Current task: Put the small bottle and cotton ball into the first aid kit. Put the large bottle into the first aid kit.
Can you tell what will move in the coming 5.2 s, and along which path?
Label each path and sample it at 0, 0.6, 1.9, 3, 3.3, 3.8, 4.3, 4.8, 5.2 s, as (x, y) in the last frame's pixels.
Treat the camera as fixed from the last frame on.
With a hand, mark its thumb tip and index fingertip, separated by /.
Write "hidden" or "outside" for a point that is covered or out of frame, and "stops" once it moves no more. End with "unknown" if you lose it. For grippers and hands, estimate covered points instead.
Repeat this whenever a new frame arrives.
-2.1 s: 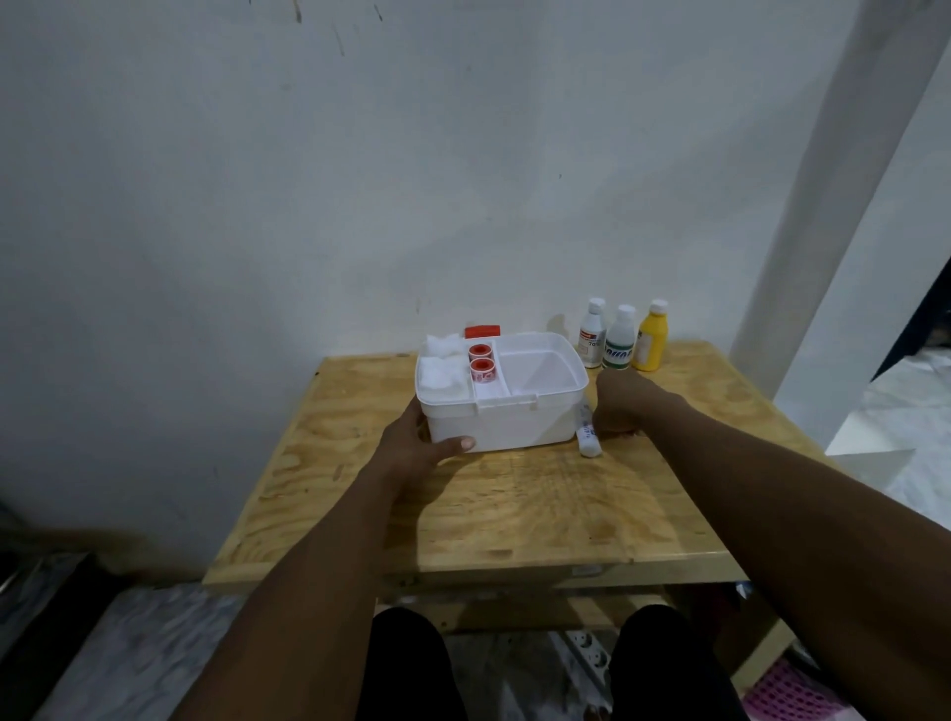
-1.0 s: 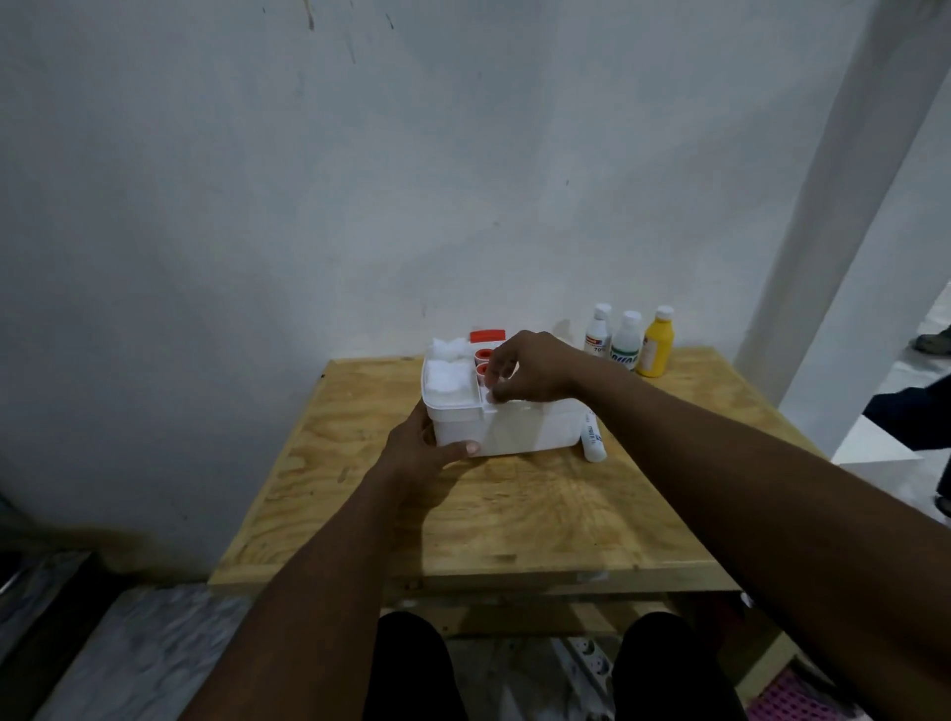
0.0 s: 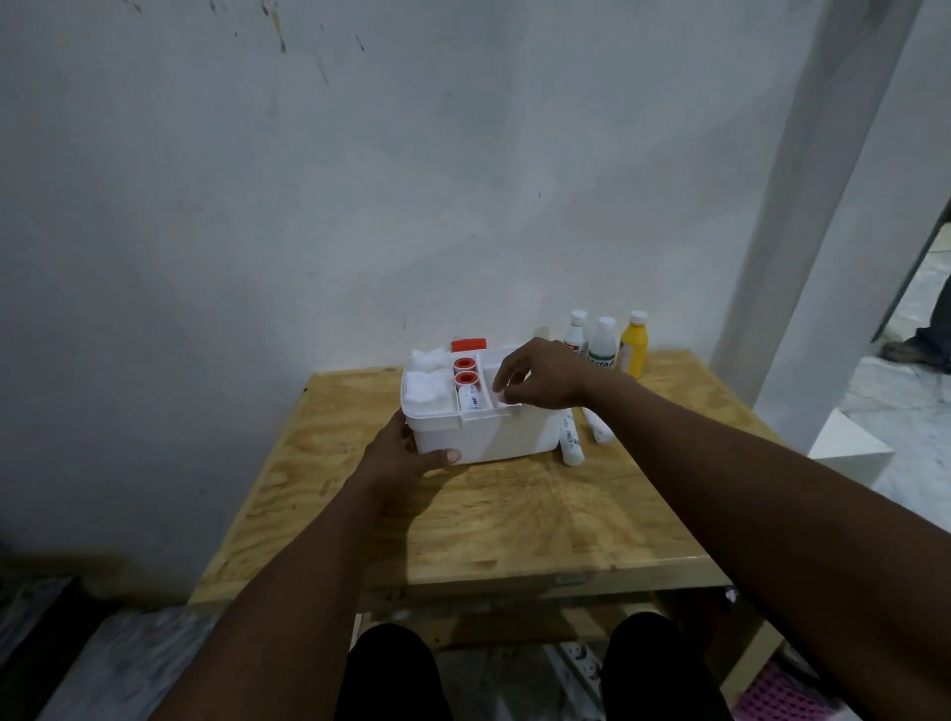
white wrapped bandage roll: (599, 427) (599, 427) (545, 311) (542, 392) stops
white wrapped bandage roll: hidden (647, 424) (594, 300) (560, 379) (563, 380) (559, 384) stops
left hand: (460, 454)/(428, 407) (530, 337)/(524, 320) (558, 306)/(538, 282) (528, 402)/(541, 387) (528, 398)/(540, 385) (520, 401)/(536, 390) (530, 356)/(536, 353) (570, 337)/(583, 300) (577, 327)/(577, 316)
right hand: (503, 392)/(495, 388) (649, 352)/(653, 356) (597, 289)/(602, 268) (563, 374)/(555, 366) (567, 371)/(557, 364) (568, 383)/(554, 371) (600, 328)/(594, 333) (574, 406)/(571, 405) (573, 408)/(580, 408)

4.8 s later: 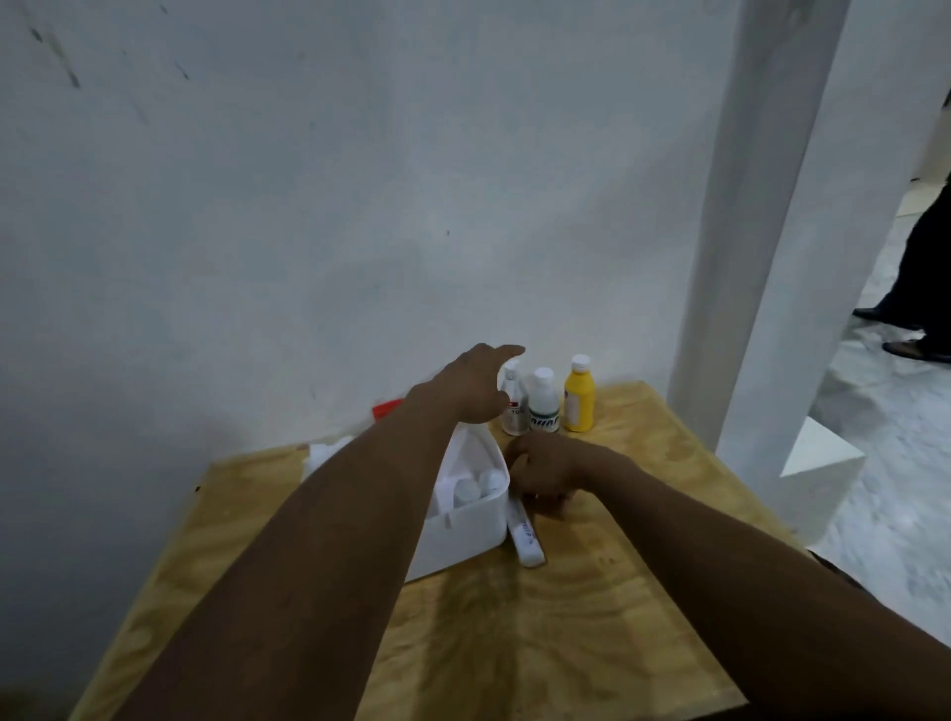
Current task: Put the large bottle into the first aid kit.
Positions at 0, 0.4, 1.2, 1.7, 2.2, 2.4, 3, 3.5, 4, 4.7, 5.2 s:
white wrapped bandage roll: (523, 532) (524, 524) (457, 445) (463, 473) (471, 476) (472, 477) (450, 503) stops
white bottle with red-marked label: (513, 403) (512, 395) (399, 451) (441, 468) (454, 463) (460, 464) stops
white bottle with green label: (544, 403) (544, 403) (544, 403) (544, 403) (544, 403) (544, 403) (544, 403) (544, 406) (437, 348) (401, 392) (406, 408)
yellow bottle with white cap: (580, 395) (580, 395) (580, 395) (580, 395) (580, 395) (580, 395) (580, 395) (579, 393) (488, 328) (447, 395) (447, 413)
left hand: (504, 397)/(516, 347) (512, 380)/(512, 366) (420, 391)/(416, 373) (447, 454)/(460, 426) (446, 450)/(466, 425) (448, 453)/(470, 427) (452, 402)/(471, 378) (548, 388)/(557, 372) (442, 321)/(437, 301) (418, 359)/(412, 338) (414, 367)/(409, 351)
right hand: (515, 483)/(514, 477) (514, 485)/(523, 482) (466, 425)/(453, 403) (471, 460)/(465, 457) (487, 462)/(477, 456) (485, 462)/(478, 453) (531, 386)/(527, 386) (581, 375)/(571, 356) (501, 287)/(498, 279) (451, 351)/(448, 341) (446, 372)/(441, 359)

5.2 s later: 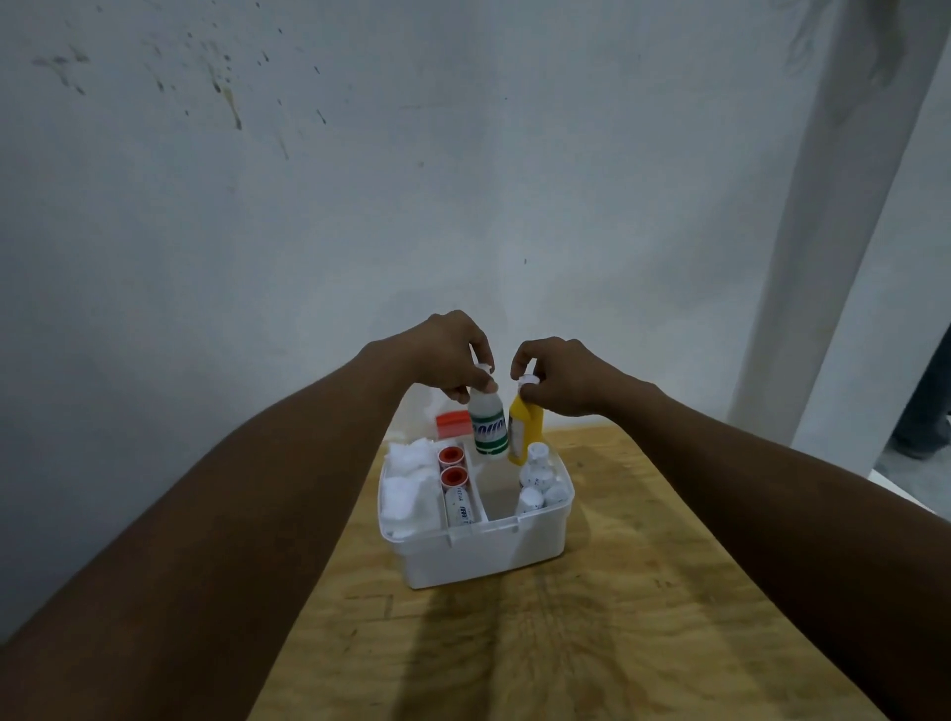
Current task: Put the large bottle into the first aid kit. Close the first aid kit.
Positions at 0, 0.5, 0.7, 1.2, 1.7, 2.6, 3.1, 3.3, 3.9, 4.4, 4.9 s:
white first aid kit with clear lid and red latch: (477, 517) (477, 517) (477, 517) (477, 517) (477, 517) (477, 517) (483, 524) (483, 526) (479, 524) (477, 541) (476, 552)
white bottle with green label: (487, 416) (492, 475) (489, 475) (489, 472) (489, 471) (497, 476) (497, 476) (497, 476) (497, 476) (497, 476) hidden
yellow bottle with white cap: (525, 424) (520, 448) (518, 454) (517, 456) (516, 454) (530, 462) (530, 462) (530, 462) (530, 462) (530, 462) hidden
left hand: (490, 381)/(484, 366) (502, 457)/(498, 431) (501, 458)/(495, 432) (492, 454)/(488, 433) (486, 451)/(486, 432) (395, 412)/(371, 447) (389, 453)/(392, 457) (390, 442)/(394, 436) (386, 423)/(390, 402) (392, 476)/(387, 430) (394, 533)/(393, 453)
right hand: (518, 387)/(514, 375) (519, 434)/(512, 415) (519, 438)/(516, 427) (519, 424)/(516, 427) (523, 421)/(519, 423) (506, 403)/(522, 430) (539, 428)/(537, 426) (548, 431)/(545, 430) (543, 406)/(532, 380) (489, 458)/(506, 407) (506, 520)/(509, 456)

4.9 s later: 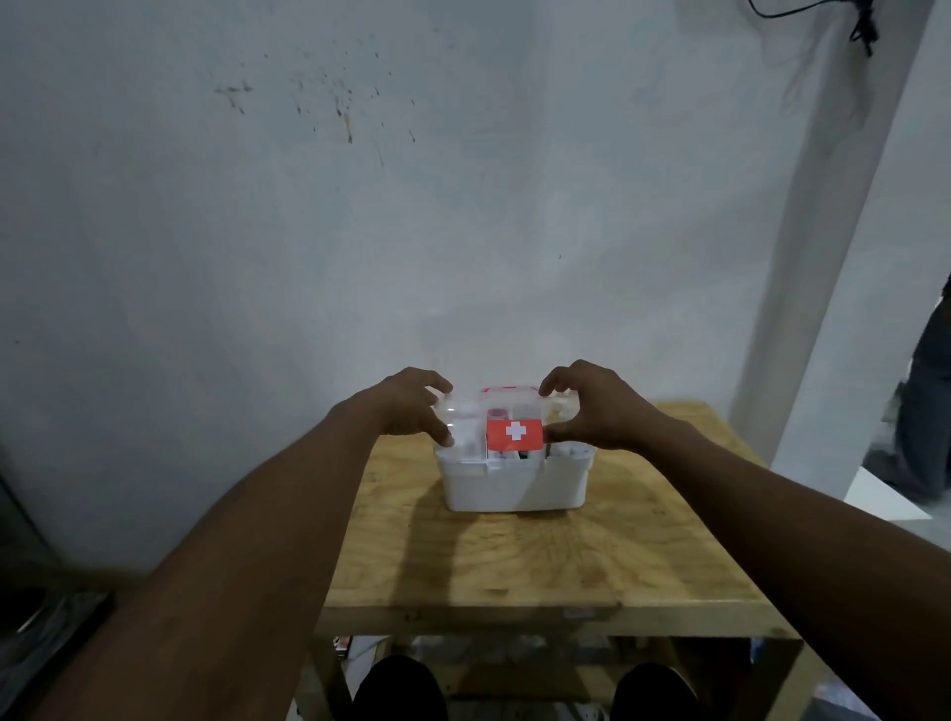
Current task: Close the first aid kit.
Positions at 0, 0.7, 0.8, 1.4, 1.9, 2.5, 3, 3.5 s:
white first aid kit with clear lid and red latch: (514, 453) (514, 456) (512, 457) (514, 458) (513, 455) (515, 448) (533, 389) (539, 397)
left hand: (449, 445)/(448, 393) (471, 449)/(453, 405) (477, 452)/(454, 405) (504, 474)/(477, 402) (506, 468)/(466, 403) (465, 415)/(458, 429) (493, 359)/(480, 378) (503, 369)/(483, 383)
right hand: (537, 435)/(541, 394) (531, 448)/(542, 411) (532, 449)/(539, 410) (529, 467)/(531, 406) (524, 464)/(541, 403) (572, 399)/(574, 412) (581, 349)/(585, 360) (582, 359)/(587, 367)

